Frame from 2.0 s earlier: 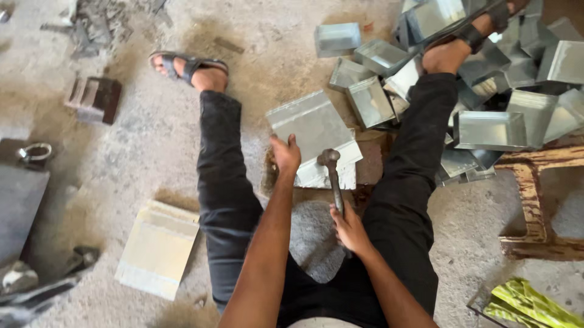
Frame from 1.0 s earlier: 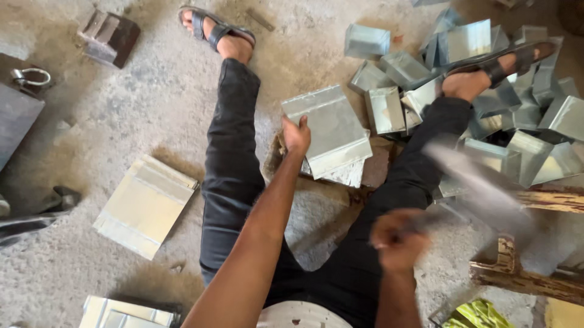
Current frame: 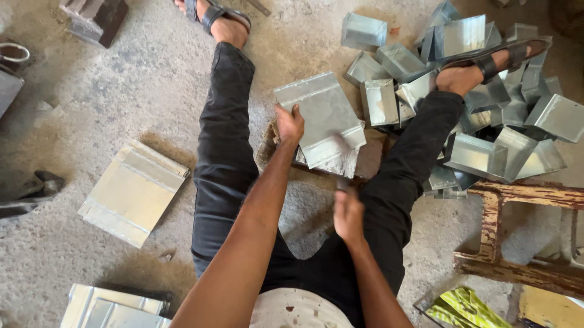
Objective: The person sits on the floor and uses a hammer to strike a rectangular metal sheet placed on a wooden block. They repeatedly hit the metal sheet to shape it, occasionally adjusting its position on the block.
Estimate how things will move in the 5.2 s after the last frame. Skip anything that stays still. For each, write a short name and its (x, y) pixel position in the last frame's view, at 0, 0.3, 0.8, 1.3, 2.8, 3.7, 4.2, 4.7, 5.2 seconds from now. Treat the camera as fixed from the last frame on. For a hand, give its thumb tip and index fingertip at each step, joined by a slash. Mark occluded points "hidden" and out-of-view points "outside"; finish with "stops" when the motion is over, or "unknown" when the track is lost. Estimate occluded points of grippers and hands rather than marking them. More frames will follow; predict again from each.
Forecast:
ball-peen hammer: (344, 169) (439, 160) (364, 154) (374, 169) (350, 157) (358, 132) (396, 150) (466, 164) (495, 141)
rectangular creased metal sheet: (319, 119) (318, 120) (315, 124) (304, 122) (305, 130) (309, 141) stops
left hand: (297, 106)/(281, 103) (296, 105)/(281, 103) (302, 108)/(279, 106) (289, 117)/(267, 120) (292, 115)/(261, 94) (292, 137)/(264, 129) stops
right hand: (342, 196)/(339, 201) (419, 210)/(395, 203) (366, 185)/(358, 197) (375, 184)/(364, 187) (346, 178)/(346, 186) (361, 156)/(354, 167) (380, 170)/(369, 172) (411, 189)/(393, 183) (448, 190)/(423, 186)

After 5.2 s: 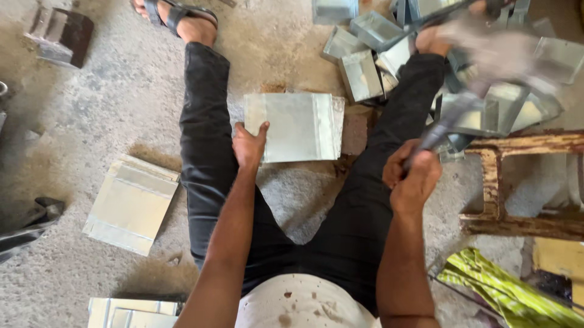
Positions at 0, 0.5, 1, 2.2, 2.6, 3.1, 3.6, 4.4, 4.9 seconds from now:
ball-peen hammer: (465, 100) (376, 111) (395, 99) (356, 137) (374, 149) (334, 153) (347, 143) (342, 137) (345, 135)
rectangular creased metal sheet: (290, 128) (287, 119) (287, 122) (286, 121) (285, 120) (283, 110) (142, 134) (128, 201) (139, 220)
left hand: (268, 123)/(243, 124) (267, 119)/(243, 121) (270, 124)/(242, 123) (267, 121)/(241, 121) (263, 119)/(241, 121) (248, 113)/(238, 112) (124, 178)/(110, 177) (167, 222)/(124, 233) (165, 241)/(144, 229)
right hand: (423, 159)/(401, 158) (369, 156)/(362, 168) (384, 152)/(375, 161) (345, 163)/(343, 172) (364, 187)/(353, 189) (339, 176)/(330, 184) (341, 164)/(347, 171) (331, 159)/(337, 163) (338, 158)/(343, 163)

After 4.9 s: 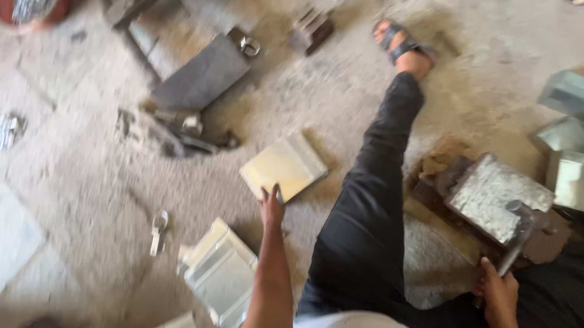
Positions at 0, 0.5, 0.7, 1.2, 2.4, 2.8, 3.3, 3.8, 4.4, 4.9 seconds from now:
ball-peen hammer: (514, 244) (520, 236) (504, 229) (495, 242) (504, 262) (503, 256) (492, 258) outside outside (506, 254)
rectangular creased metal sheet: (283, 168) (294, 158) stops
rectangular creased metal sheet: (224, 282) (224, 282) (224, 282) (222, 250) (457, 176) (473, 178) (479, 175) (479, 172) (476, 175) (479, 180)
left hand: (281, 195)/(277, 176) (264, 198)/(247, 182) (255, 241)/(240, 220) (249, 260)/(251, 239) (421, 147)/(421, 133) (438, 147)/(440, 135) (441, 142)/(437, 141) (441, 141)/(437, 141) (439, 143)/(435, 144) (439, 148)/(437, 147)
right hand: (484, 258)/(486, 266) (487, 248)/(489, 258) (476, 242)/(478, 248) (466, 250)/(465, 256) (493, 278)/(479, 272) (475, 274)/(475, 276) (466, 274)/(467, 280) outside outside/(552, 327) (496, 275)/(488, 281)

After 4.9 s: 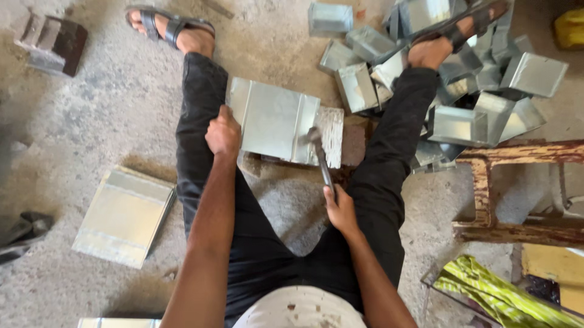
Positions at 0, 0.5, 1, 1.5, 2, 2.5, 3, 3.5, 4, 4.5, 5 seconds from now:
ball-peen hammer: (323, 164) (481, 251) (528, 210) (372, 129) (331, 147) (502, 196) (421, 99) (407, 96) (368, 116) (339, 139) (338, 144)
rectangular creased metal sheet: (273, 121) (274, 124) (275, 127) (276, 127) (274, 129) (277, 132) (275, 132) (277, 136) (275, 133) (273, 138) (273, 137)
left hand: (231, 114)/(230, 114) (232, 117)/(228, 117) (233, 118)/(228, 121) (235, 118)/(231, 118) (234, 117)/(230, 121) (236, 119)/(232, 124) (234, 121)/(231, 124) (236, 125)/(229, 127) (232, 129)/(229, 118) stops
right hand: (326, 184)/(327, 190) (399, 218)/(388, 204) (479, 217)/(449, 199) (374, 177)/(365, 185) (348, 170)/(344, 176) (440, 189)/(424, 168) (394, 149)/(380, 158) (397, 148)/(384, 157) (367, 155)/(360, 167) (345, 161)/(345, 170) (345, 168)/(344, 176)

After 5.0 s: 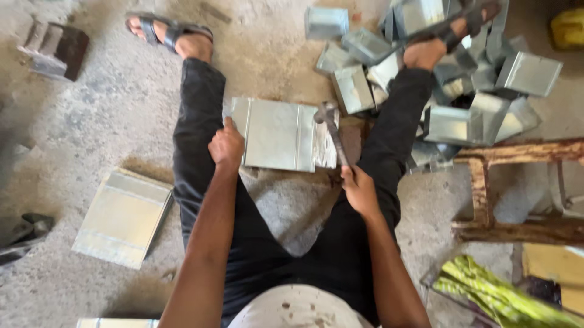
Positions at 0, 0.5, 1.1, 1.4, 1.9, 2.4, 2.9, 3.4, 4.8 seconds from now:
ball-peen hammer: (337, 141) (328, 146) (335, 147) (472, 153) (422, 124) (353, 142) (333, 155) (384, 168) (331, 163)
rectangular creased metal sheet: (273, 135) (273, 131) (272, 129) (274, 131) (273, 131) (274, 128) (272, 127) (273, 128) (267, 125)
right hand: (344, 164)/(343, 173) (339, 170)/(338, 175) (344, 177)/(341, 182) (411, 196)/(396, 191) (401, 181)/(388, 183) (358, 182)/(353, 189) (344, 186)/(342, 191) (363, 207)/(355, 200) (339, 195)/(337, 201)

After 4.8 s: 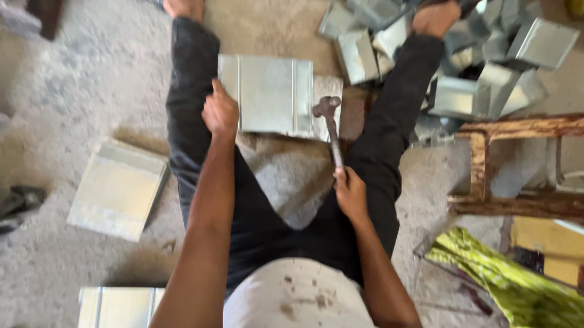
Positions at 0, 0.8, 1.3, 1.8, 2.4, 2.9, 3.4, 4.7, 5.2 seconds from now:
ball-peen hammer: (333, 137) (408, 123) (366, 111) (347, 128) (365, 135) (350, 130) (308, 148) (501, 189) (348, 121)
rectangular creased metal sheet: (266, 95) (267, 94) (267, 92) (270, 84) (308, 83) (288, 70) (288, 70) (286, 58) (287, 58)
left hand: (224, 90)/(220, 87) (226, 90)/(222, 88) (225, 92)/(220, 85) (227, 82)/(218, 78) (281, 102)/(259, 97) (269, 73)/(247, 71) (272, 69)/(254, 65) (276, 69)/(259, 69) (277, 69)/(258, 67)
right hand: (340, 170)/(337, 175) (382, 174)/(371, 176) (355, 162)/(348, 169) (354, 156)/(341, 165) (366, 157)/(352, 165) (347, 163)/(342, 164) (317, 180)/(323, 171) (452, 206)/(412, 173) (351, 151)/(345, 159)

